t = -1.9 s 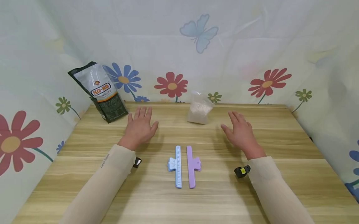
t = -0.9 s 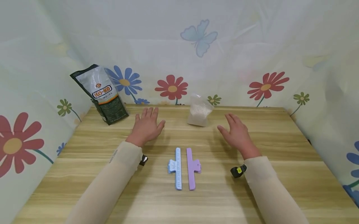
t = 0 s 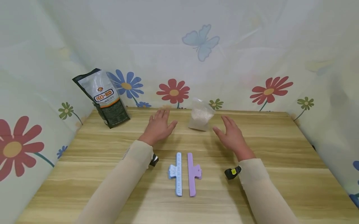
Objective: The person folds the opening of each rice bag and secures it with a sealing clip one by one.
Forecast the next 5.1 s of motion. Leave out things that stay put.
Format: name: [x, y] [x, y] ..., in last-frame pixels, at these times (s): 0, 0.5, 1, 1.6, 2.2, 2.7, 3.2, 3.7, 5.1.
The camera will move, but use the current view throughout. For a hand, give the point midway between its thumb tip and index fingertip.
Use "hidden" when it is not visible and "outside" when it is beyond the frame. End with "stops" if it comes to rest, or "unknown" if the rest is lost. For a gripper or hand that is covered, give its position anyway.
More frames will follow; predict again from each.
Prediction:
small clear bag of rice: [200, 117] [200, 117] [200, 117] [200, 117] [200, 117] [200, 117] [199, 118] [196, 119] [177, 126]
left hand: [169, 115] [172, 115] [175, 113] [181, 110] [186, 106] [190, 107] [190, 109] [186, 109] [166, 112]

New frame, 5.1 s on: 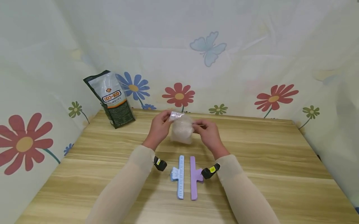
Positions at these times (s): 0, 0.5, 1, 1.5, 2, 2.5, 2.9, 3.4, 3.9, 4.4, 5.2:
small clear bag of rice: [182, 128] [175, 132] [174, 134] stops
left hand: [171, 115] [165, 117] [162, 121] [163, 119] [164, 117] [163, 116] [162, 119] [164, 117] [165, 120] [163, 124] [168, 124]
right hand: [189, 125] [182, 127] stops

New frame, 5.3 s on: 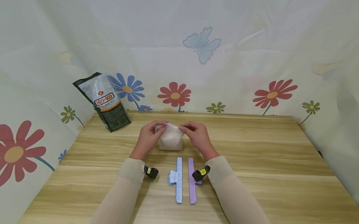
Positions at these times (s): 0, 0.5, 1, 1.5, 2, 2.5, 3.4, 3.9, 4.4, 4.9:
right hand: [176, 126] [176, 129] [177, 129] [177, 129] [177, 128] [178, 128] [180, 129] [181, 135] [183, 143] [184, 149]

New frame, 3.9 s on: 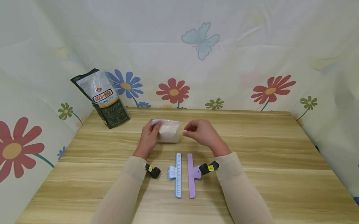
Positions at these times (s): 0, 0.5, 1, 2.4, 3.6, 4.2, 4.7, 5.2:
purple sealing clip: [192, 174] [192, 174] [192, 174] [192, 174] [192, 174] [192, 175] [191, 167] [192, 157]
right hand: [180, 132] [182, 139] [184, 146] [189, 158] [191, 167] [191, 168] [191, 160] [188, 153]

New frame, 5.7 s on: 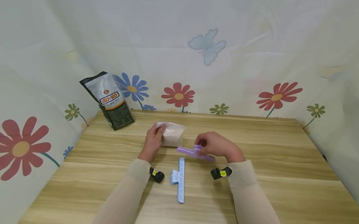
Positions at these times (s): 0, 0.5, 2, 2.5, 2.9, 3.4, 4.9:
purple sealing clip: [196, 154] [196, 144] [199, 133] [200, 131] [198, 131] [197, 130] [191, 129]
right hand: [193, 150] [192, 142] [195, 132] [196, 131] [195, 131] [194, 130] [188, 128]

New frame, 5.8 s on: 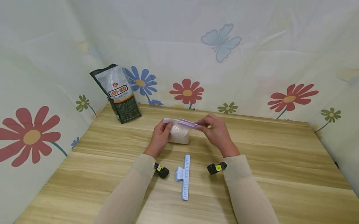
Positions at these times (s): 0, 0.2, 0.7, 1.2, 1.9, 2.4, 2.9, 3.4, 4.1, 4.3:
purple sealing clip: [196, 126] [195, 126] [195, 125] [192, 124] [189, 123] [187, 123] [184, 122] [183, 121] [181, 121] [180, 121]
right hand: [193, 125] [192, 125] [190, 125] [189, 124] [185, 123] [183, 123] [181, 123] [179, 123] stops

